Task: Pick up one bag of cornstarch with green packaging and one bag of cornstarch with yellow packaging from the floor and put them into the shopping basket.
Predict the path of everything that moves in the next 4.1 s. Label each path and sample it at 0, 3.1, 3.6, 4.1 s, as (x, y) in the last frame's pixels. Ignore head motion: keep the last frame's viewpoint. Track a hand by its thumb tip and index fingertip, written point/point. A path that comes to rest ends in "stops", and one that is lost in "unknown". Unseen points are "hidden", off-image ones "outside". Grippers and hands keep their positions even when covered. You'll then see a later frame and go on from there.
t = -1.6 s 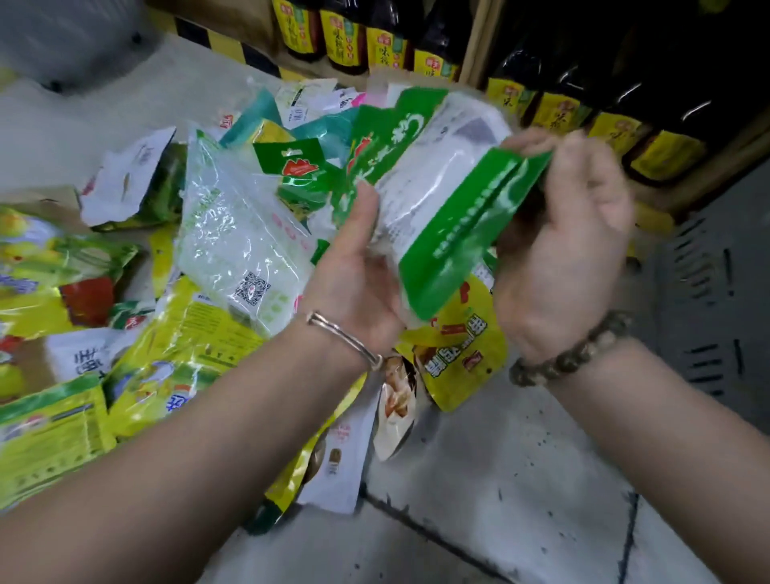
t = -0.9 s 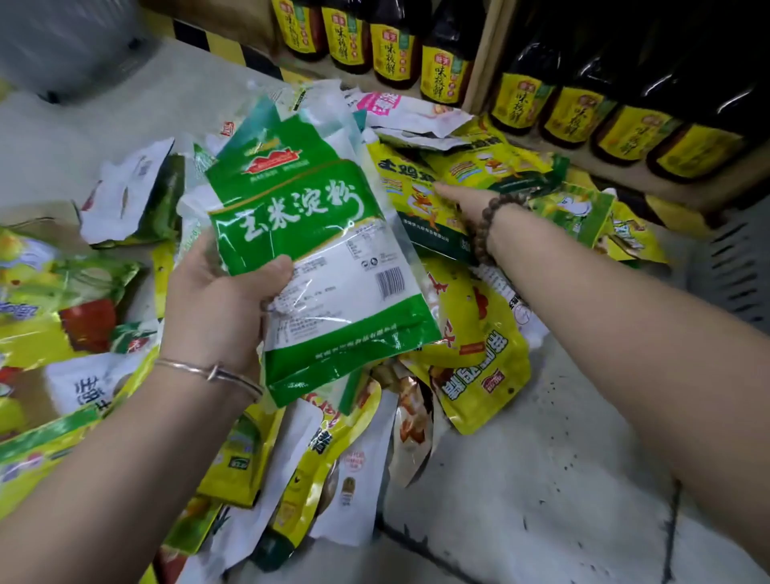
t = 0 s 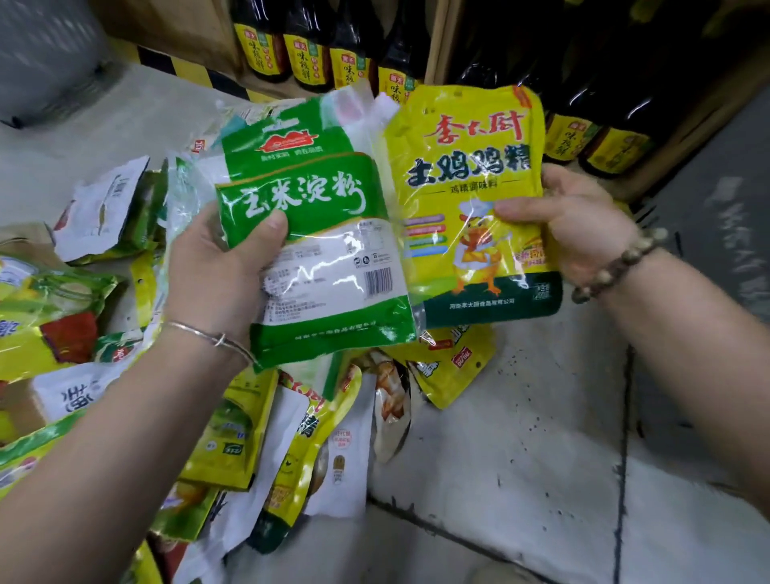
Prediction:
green and white cornstarch bag: (313, 235) hidden outside outside
yellow chicken essence pouch with chef chicken: (472, 205) outside outside outside
right hand: (488, 210)/(495, 178) outside outside outside

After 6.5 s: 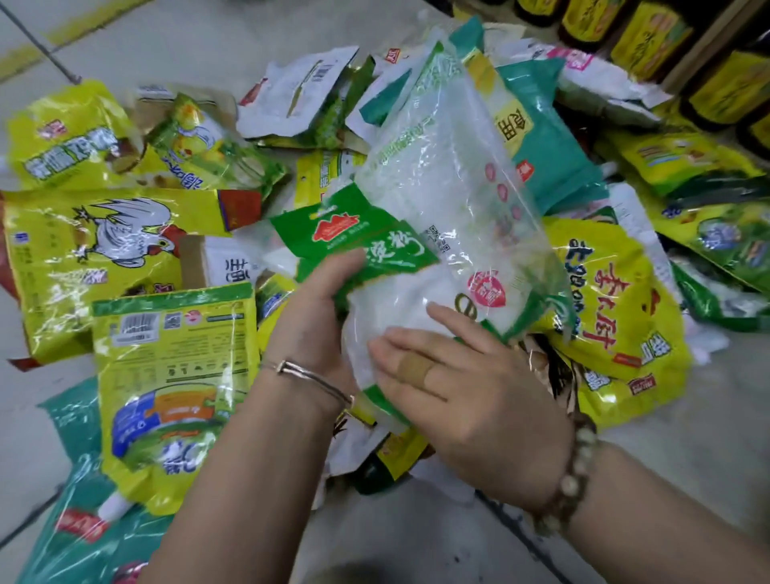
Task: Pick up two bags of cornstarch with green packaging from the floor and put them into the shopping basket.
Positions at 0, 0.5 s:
green and white cornstarch bag with round emblem: (379, 295) (376, 317)
left hand: (378, 251)/(426, 269) (358, 295)/(361, 292)
right hand: (375, 416)/(355, 410) (430, 239)/(495, 194)

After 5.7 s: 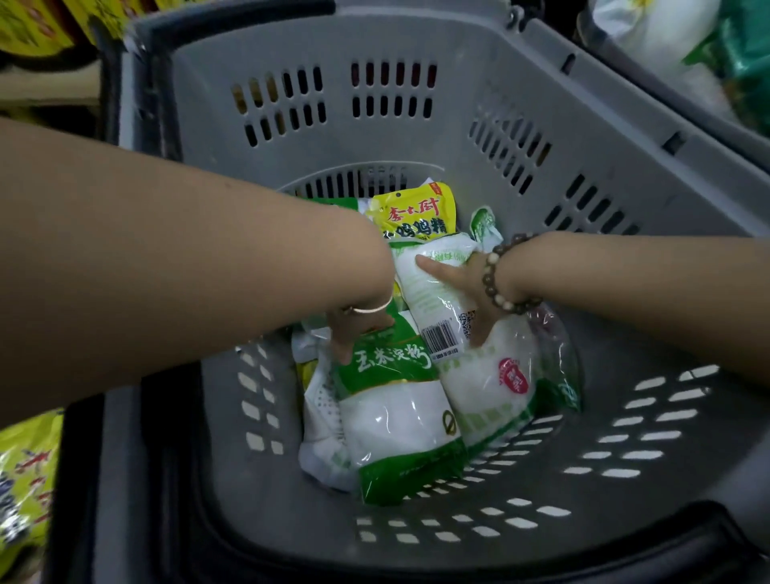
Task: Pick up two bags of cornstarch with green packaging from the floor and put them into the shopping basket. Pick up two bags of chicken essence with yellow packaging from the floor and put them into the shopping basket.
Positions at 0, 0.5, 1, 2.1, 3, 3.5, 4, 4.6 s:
yellow chicken essence pouch with chef chicken: hidden (9, 497) (9, 497) outside outside outside outside hidden
yellow and green spouted chicken essence pouch: hidden (146, 486) (146, 486) (146, 486) (87, 467) (53, 534) outside hidden

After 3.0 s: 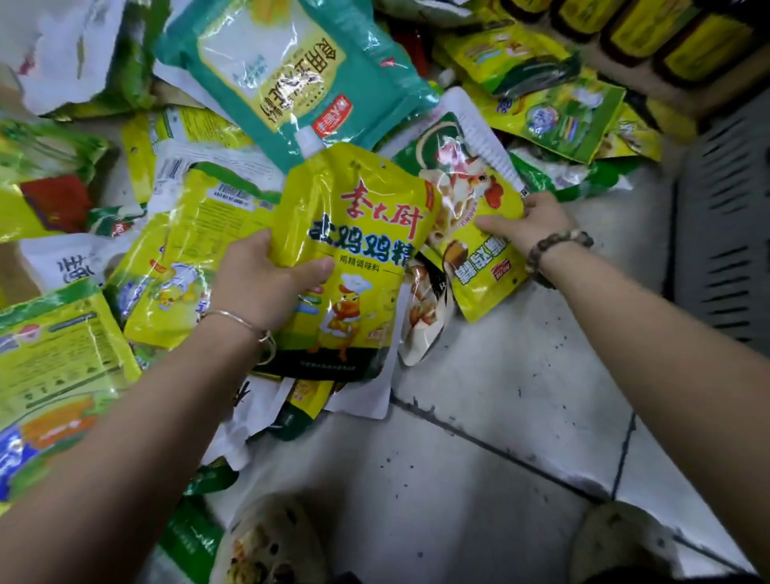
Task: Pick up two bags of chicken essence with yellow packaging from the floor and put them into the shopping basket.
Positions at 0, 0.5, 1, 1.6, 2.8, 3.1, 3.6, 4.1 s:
yellow chicken essence pouch with chef chicken: (343, 265) (333, 247) (332, 168) hidden outside outside outside hidden
yellow and green spouted chicken essence pouch: (463, 217) (437, 255) (498, 188) hidden outside outside outside hidden
left hand: (334, 258)/(312, 256) (320, 241)/(306, 236) (303, 152)/(287, 142) unknown
right hand: (469, 217)/(516, 202) (425, 219)/(447, 215) (505, 192)/(500, 186) unknown

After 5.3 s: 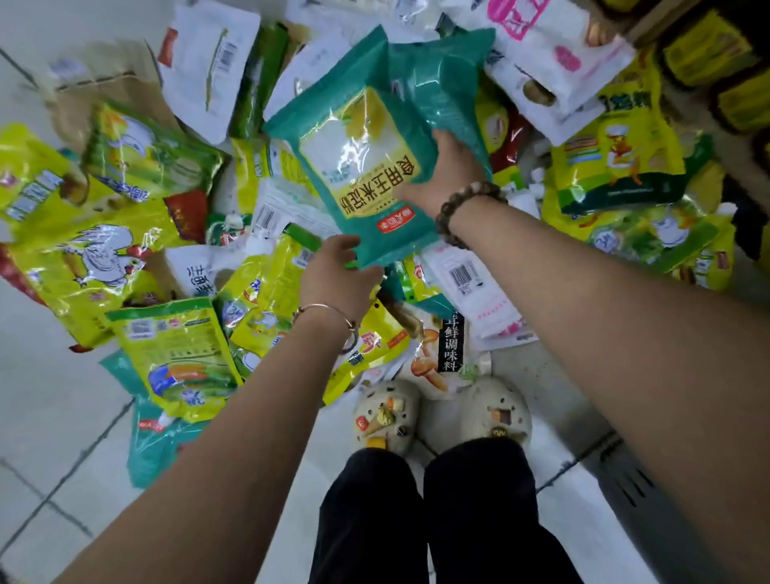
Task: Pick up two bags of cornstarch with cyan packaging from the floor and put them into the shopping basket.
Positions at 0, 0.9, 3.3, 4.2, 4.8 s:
cyan cornstarch bag: (359, 157) (376, 249) outside outside outside
cyan cornstarch bag: (443, 90) (443, 90) outside outside outside
left hand: (380, 264)/(359, 236) (342, 230)/(336, 229) unknown
right hand: (388, 187)/(431, 131) (402, 215)/(408, 216) outside outside outside

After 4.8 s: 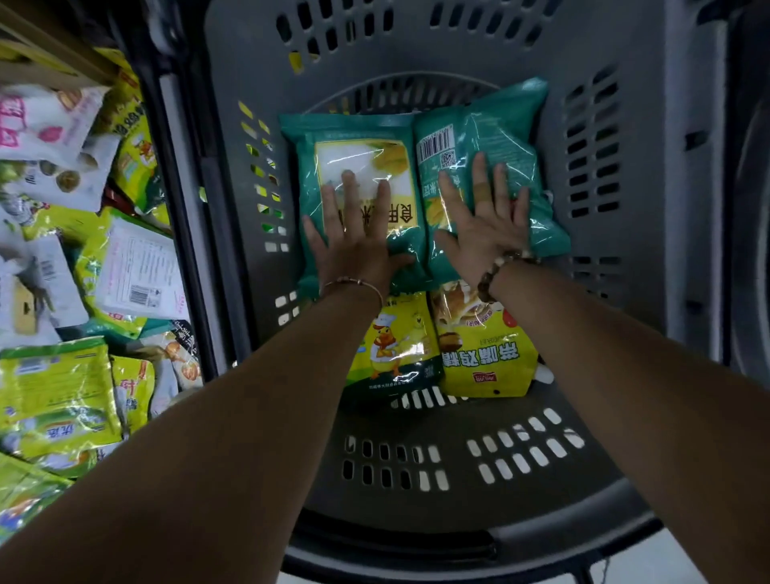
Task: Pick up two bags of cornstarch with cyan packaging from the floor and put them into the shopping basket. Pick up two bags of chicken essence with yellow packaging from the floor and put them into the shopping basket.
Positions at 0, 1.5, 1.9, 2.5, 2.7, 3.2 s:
yellow chicken essence pouch with chef chicken: (138, 157) (138, 157) (165, 152) (200, 146) (200, 209) (147, 278)
yellow chicken essence pouch with green edge: (194, 196) (194, 196) (194, 196) (194, 196) (194, 196) (181, 178)
left hand: (412, 251)/(380, 175) outside (85, 293)/(68, 264) (96, 252)/(98, 243) (103, 239)/(129, 243) (113, 291)/(109, 289)
right hand: (437, 226)/(445, 165) (101, 250)/(110, 215) unknown

